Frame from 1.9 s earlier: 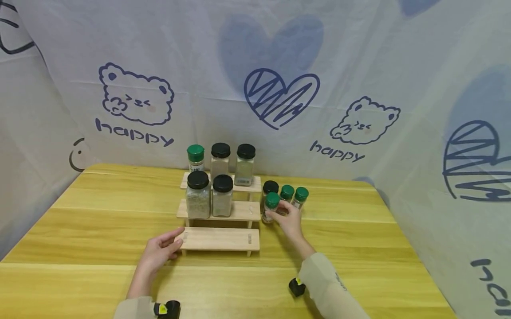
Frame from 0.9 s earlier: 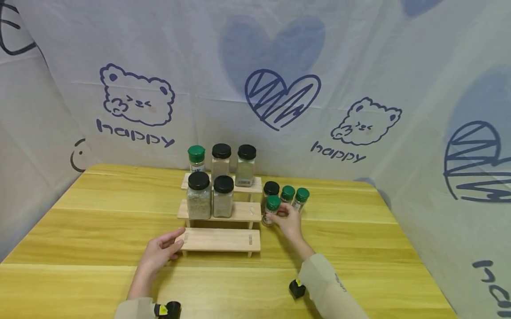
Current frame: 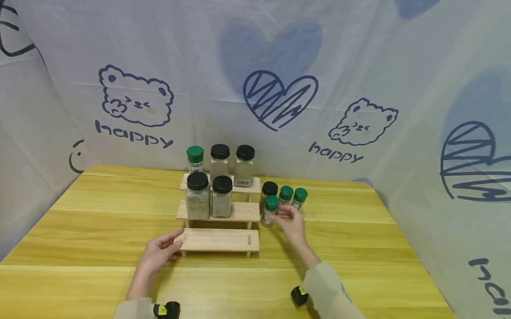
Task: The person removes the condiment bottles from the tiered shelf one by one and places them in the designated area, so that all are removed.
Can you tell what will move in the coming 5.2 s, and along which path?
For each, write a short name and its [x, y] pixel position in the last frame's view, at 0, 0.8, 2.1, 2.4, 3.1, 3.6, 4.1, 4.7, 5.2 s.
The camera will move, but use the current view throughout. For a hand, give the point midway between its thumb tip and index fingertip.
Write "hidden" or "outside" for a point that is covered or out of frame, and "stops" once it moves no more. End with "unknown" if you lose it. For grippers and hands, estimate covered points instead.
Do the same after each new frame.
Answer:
black-lidded jar of beige powder: [221, 197] [221, 197] [221, 197] [222, 197] [222, 197] [222, 197] [224, 198] [233, 199] [244, 201]
right hand: [273, 209] [269, 201] [229, 196] [227, 196] [226, 197] [226, 198] [228, 198] [235, 199] [246, 202]

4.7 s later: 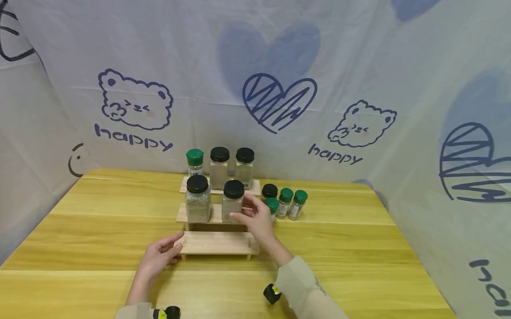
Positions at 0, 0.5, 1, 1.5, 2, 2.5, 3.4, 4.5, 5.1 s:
black-lidded jar of beige powder: [232, 201] [244, 203] [258, 210] [271, 216] [284, 219] [291, 215] [285, 213] stops
right hand: [235, 201] [245, 204] [258, 209] [269, 216] [282, 219] [290, 215] [283, 213] [286, 214] [290, 220]

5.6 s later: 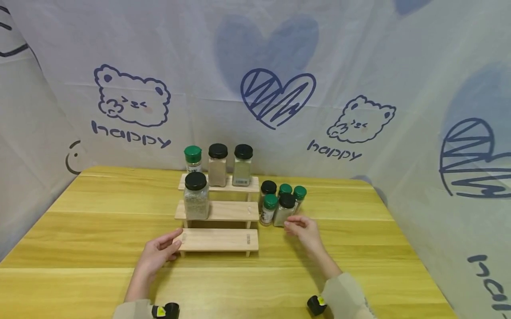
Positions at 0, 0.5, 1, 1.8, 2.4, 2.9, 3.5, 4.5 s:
large black-lidded spice jar: [196, 196] [196, 196] [196, 196] [196, 196] [196, 196] [197, 197] [205, 201] [237, 208]
right hand: [283, 219] [271, 215] [252, 209] [221, 199] [205, 192] [200, 191] [208, 195] [239, 203]

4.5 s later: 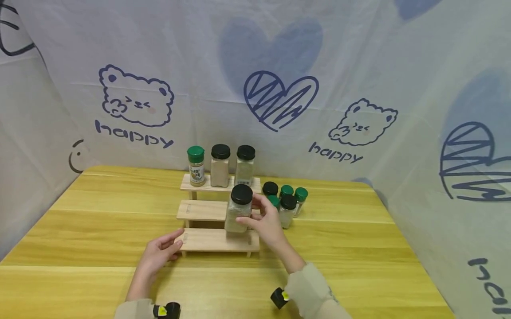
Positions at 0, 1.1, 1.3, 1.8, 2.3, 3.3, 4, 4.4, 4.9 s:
large black-lidded spice jar: [239, 209] [273, 226] [280, 229] [300, 230] [310, 225] [304, 214] stops
right hand: [241, 204] [274, 220] [281, 223] [299, 225] [309, 220] [302, 210] [301, 209] [307, 209] [313, 207]

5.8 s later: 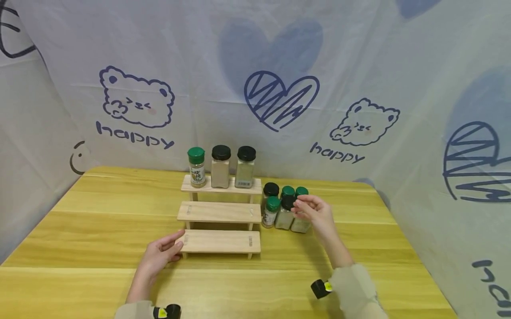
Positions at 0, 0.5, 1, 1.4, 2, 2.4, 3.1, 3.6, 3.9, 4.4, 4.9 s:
black-lidded jar of greenish powder: [245, 167] [245, 167] [245, 167] [245, 167] [245, 167] [245, 167] [245, 168] [250, 169] [258, 174] [269, 186] [276, 198]
right hand: [295, 198] [273, 189] [257, 177] [251, 170] [246, 166] [247, 167] [246, 168] [251, 169] [258, 174] [268, 186] [275, 198]

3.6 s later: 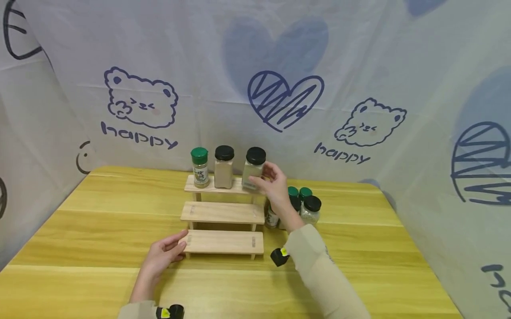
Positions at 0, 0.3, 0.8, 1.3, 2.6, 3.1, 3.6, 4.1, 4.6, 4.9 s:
black-lidded jar of greenish powder: [253, 169] [261, 175] [272, 187] [279, 199] [277, 223] [276, 225] stops
right hand: [254, 170] [261, 175] [271, 187] [278, 199] [277, 222] [277, 223] [276, 225] [274, 225] [278, 225] [282, 226]

